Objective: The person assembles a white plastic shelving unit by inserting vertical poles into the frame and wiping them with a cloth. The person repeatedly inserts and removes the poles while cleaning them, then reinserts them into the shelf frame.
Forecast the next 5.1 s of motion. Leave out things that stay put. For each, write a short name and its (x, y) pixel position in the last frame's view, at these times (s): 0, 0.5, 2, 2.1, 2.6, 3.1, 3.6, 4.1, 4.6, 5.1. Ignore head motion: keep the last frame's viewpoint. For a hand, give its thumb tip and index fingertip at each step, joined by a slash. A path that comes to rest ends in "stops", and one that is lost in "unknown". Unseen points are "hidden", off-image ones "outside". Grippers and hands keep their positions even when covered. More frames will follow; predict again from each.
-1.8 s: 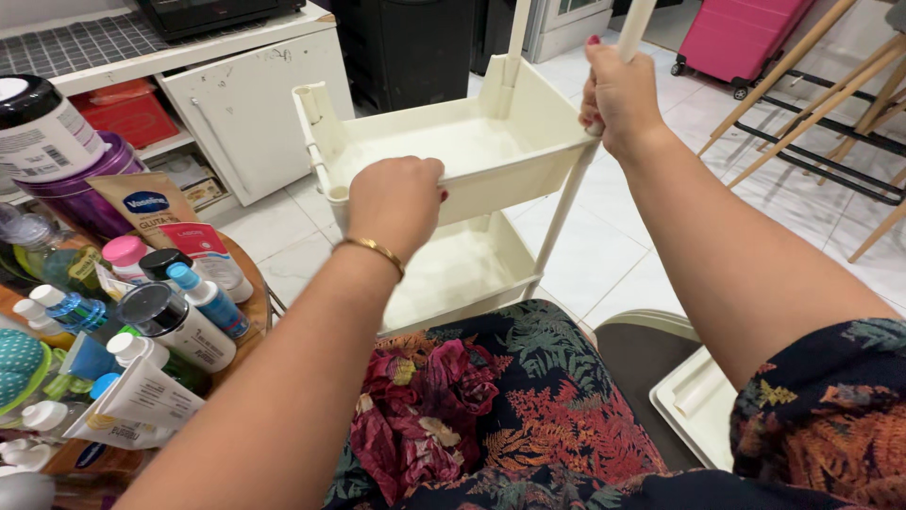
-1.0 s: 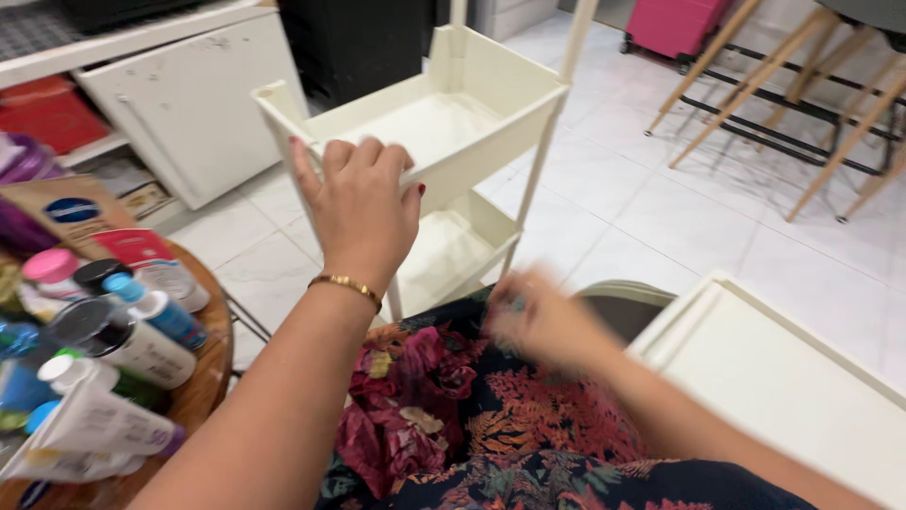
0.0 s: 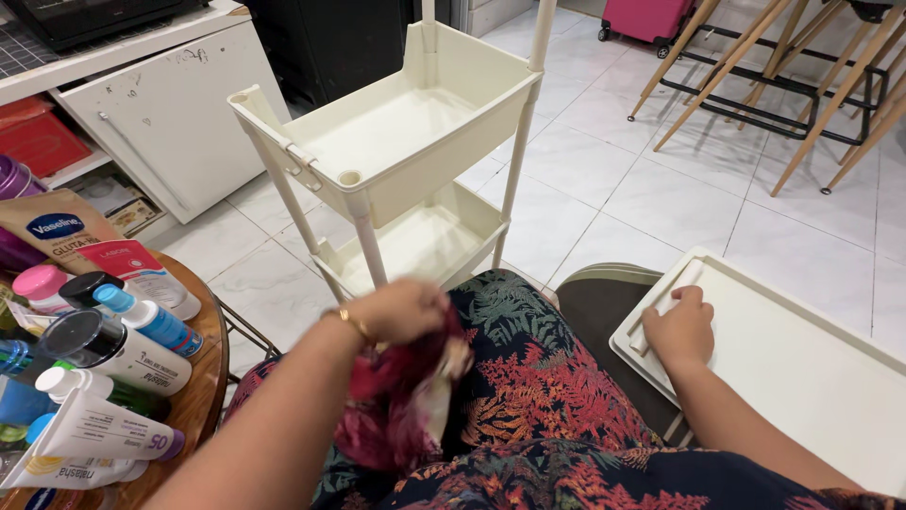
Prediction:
red and pink patterned cloth: (403, 390) (576, 205) (521, 179) (529, 190) (518, 240) (513, 240) (512, 247) (508, 258) (508, 241) (515, 252)
white plastic pole: (668, 303) hidden (521, 73) (566, 109) (566, 149) (558, 144) (545, 150) (535, 160) (509, 262) (488, 274)
left hand: (440, 320)/(443, 314) (534, 143)/(544, 143) (509, 155)/(506, 112) (524, 167)/(524, 158) (533, 206)/(537, 203) (528, 200)/(535, 209) (531, 219)/(538, 218) (528, 232)/(529, 209) (509, 163)/(547, 201) (545, 216)/(549, 199)
right hand: (647, 315)/(681, 297) (626, 222)/(615, 208) (580, 100)/(562, 111) (579, 105)/(552, 120) (613, 89)/(586, 125) (590, 92)/(557, 122) (575, 109)/(541, 130) (574, 82)/(547, 115) (562, 99)/(530, 118) (541, 117)/(510, 154)

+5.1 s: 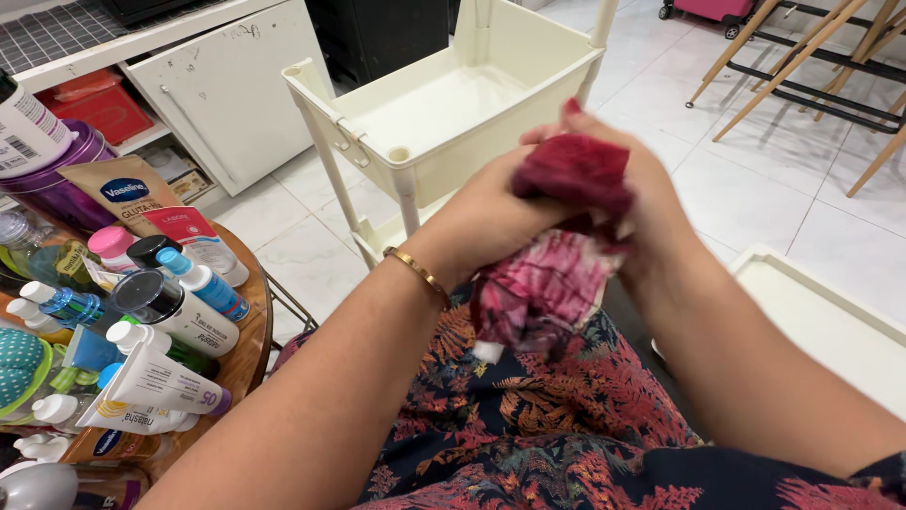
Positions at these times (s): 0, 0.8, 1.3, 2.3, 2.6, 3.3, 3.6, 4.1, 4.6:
red and pink patterned cloth: (555, 241) (553, 238) (575, 237) (555, 255) (549, 263) (539, 268) (484, 268) (467, 159) (498, 189)
white plastic pole: (527, 262) (611, 141) (624, 144) (581, 157) (631, 132) (562, 157) (558, 190) (556, 218) (488, 135)
left hand: (587, 205)/(592, 187) (552, 228)/(549, 193) (560, 214)/(564, 172) (557, 231)/(562, 183) (550, 243)/(553, 194) (558, 231)/(554, 194) (529, 195)/(545, 201) (448, 137)/(437, 118) (488, 152)/(482, 153)
right hand: (591, 99)/(554, 137) (686, 43)/(650, 70) (712, 32)/(676, 81) (614, 92)/(603, 97) (697, 23)/(679, 59) (544, 140)/(541, 155) (645, 50)/(622, 94) (571, 195)/(573, 229) (529, 265)/(524, 251)

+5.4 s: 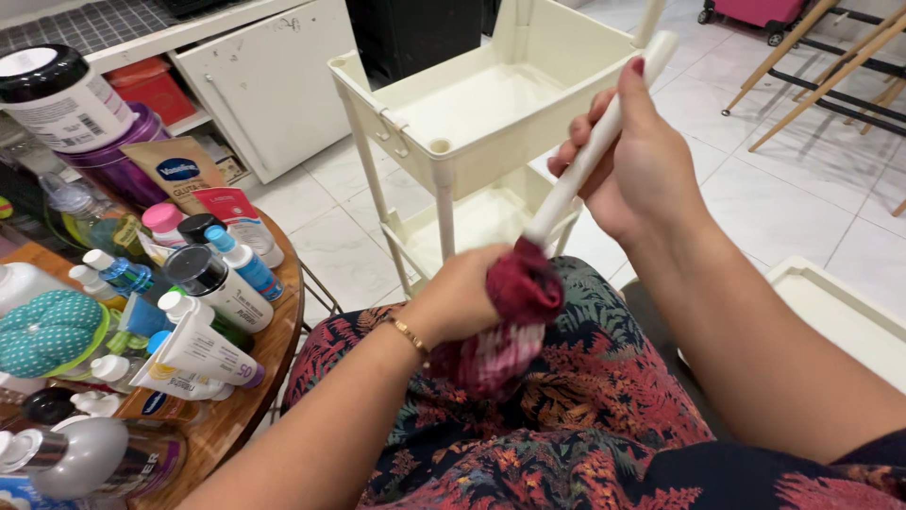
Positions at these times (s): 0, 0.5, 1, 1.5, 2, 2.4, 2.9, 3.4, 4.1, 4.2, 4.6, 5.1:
white plastic shelving cart: (481, 139) (481, 139) (461, 118) (468, 116) (468, 120) (467, 125) (473, 121) stops
red and pink patterned cloth: (507, 319) (469, 368) stops
white plastic pole: (587, 156) (487, 57) (430, 10) (422, 16) (431, 13) (430, 8) (440, 17) (442, 22) (447, 33) (447, 33) (444, 23) (447, 19)
left hand: (533, 305)/(524, 273) (453, 165)/(432, 118) (463, 154)/(436, 149) (464, 157)/(445, 146) (464, 157)/(441, 146) (462, 156)/(437, 148) (465, 159)/(438, 152) stops
right hand: (639, 63)/(601, 111) outside outside/(444, 10) outside/(422, 24) outside/(437, 20) outside/(426, 21) outside outside outside outside outside outside

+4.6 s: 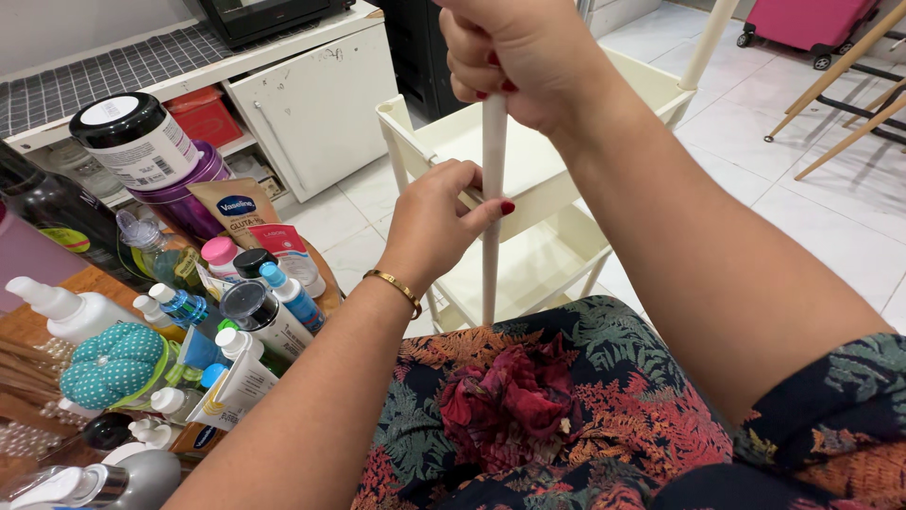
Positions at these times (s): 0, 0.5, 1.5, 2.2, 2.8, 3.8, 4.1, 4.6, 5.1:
white plastic shelving cart: (528, 190) (526, 187) (523, 207) (505, 224) (504, 223) (511, 232) (496, 213) (491, 216) (488, 219)
white plastic pole: (495, 92) (498, 92) (496, 85) (461, 99) (455, 119) (494, 145) (516, 158) (503, 190) (510, 164)
left hand: (512, 206)/(486, 198) (510, 207)/(486, 198) (508, 206)/(480, 200) (488, 199)/(469, 196) (495, 202)/(472, 188) (534, 211)/(506, 203) (512, 210)/(471, 191) (508, 204)/(465, 189) (508, 201)/(465, 186)
right hand: outside/(506, 40) outside/(514, 54) (445, 22)/(483, 83) (440, 40)/(461, 91) (434, 61)/(460, 112) (471, 79)/(508, 114) (492, 95)/(533, 137) (484, 111)/(527, 136) (485, 91)/(511, 128)

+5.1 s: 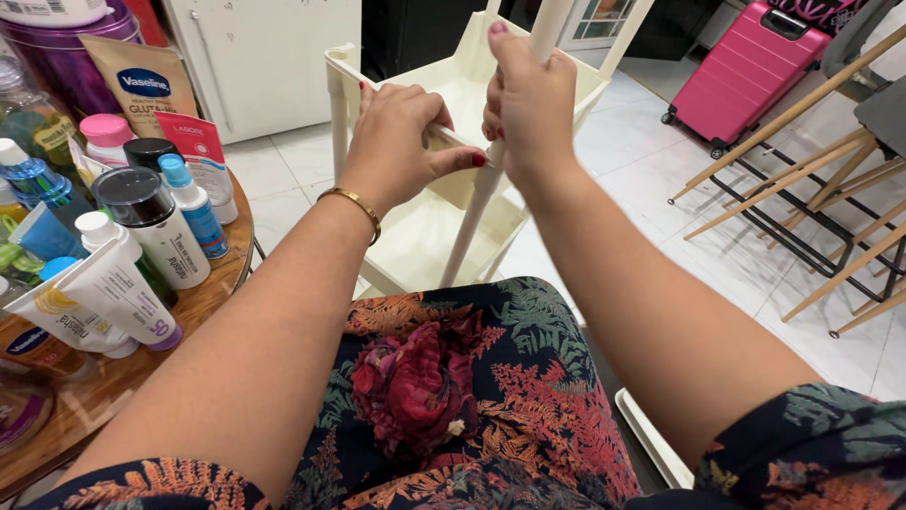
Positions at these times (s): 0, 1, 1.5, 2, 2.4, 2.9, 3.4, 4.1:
white plastic shelving cart: (456, 177) (452, 165) (448, 167) (446, 157) (435, 156) (486, 156) (435, 146) (450, 167)
white plastic pole: (538, 54) (528, 66) (523, 72) (532, 64) (561, 59) (644, 60) (624, 84) (624, 84)
left hand: (482, 162)/(441, 136) (490, 163)/(443, 139) (489, 161)/(442, 136) (485, 157)/(442, 137) (399, 123)/(360, 96) (489, 169)/(483, 142) (511, 170)/(507, 144) (442, 452)/(441, 406)

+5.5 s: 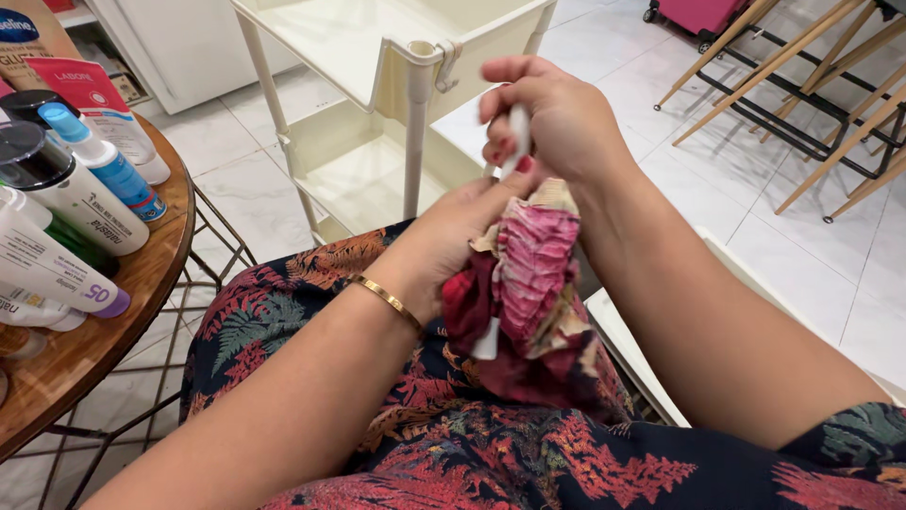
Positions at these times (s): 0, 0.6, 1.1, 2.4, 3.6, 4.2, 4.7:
red and pink patterned cloth: (524, 290) (464, 138) (361, 112) (315, 93) (470, 162) (491, 175) (476, 181)
white plastic pole: (507, 198) (395, 91) (389, 125) (383, 152) (451, 235) (455, 250) (433, 282)
left hand: (527, 168)/(551, 190) (414, 77)/(455, 98) (368, 74)/(393, 73) (278, 14)/(298, 32) (514, 174)/(516, 154) (531, 206)/(525, 177) (507, 191)/(509, 172)
right hand: (504, 89)/(489, 76) (465, 174)/(473, 110) (444, 174)/(452, 163) (443, 190)/(451, 222) (502, 103)/(498, 84) (581, 6)/(535, 27) (515, 51)/(450, 100)

